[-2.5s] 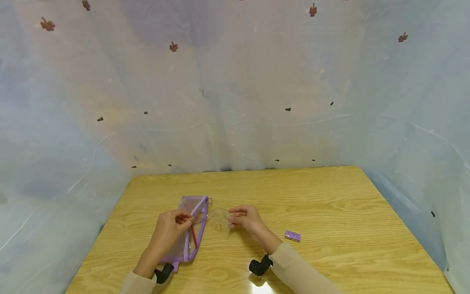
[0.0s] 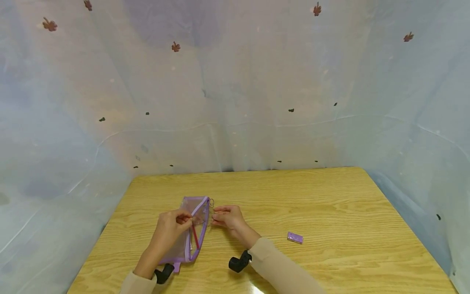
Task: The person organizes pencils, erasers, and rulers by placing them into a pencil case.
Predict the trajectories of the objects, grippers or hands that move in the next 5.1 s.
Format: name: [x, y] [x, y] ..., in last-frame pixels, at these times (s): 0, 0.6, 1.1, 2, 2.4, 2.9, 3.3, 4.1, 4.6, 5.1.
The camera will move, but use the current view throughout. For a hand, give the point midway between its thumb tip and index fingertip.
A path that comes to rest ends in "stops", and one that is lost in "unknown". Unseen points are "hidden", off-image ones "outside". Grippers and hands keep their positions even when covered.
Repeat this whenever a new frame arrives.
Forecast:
right hand: [210, 214] [206, 212] [205, 212] [201, 215] [200, 215] [205, 212] [210, 209] [220, 206] [230, 203] [240, 202]

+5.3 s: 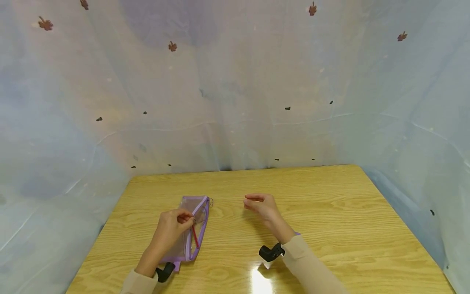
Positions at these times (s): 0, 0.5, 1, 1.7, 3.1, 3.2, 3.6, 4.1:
right hand: [242, 200] [250, 202] [256, 204] [272, 211] [297, 231] [297, 232] [296, 236] unknown

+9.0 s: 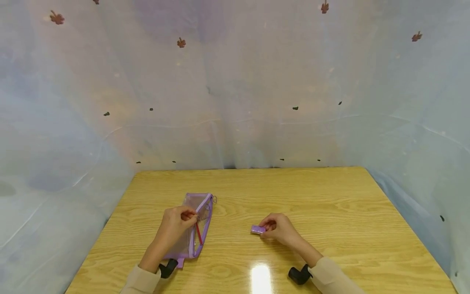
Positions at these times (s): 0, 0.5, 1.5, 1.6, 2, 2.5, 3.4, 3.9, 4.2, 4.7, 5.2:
small purple eraser: [258, 230] [250, 227] [229, 226] [227, 226] [220, 228] [212, 229] [206, 229] [202, 229] [200, 230] [198, 231] [196, 231]
right hand: [258, 233] [250, 230] [228, 228] [226, 228] [219, 230] [212, 231] [206, 230] [202, 231] [200, 231] [196, 233] [194, 234]

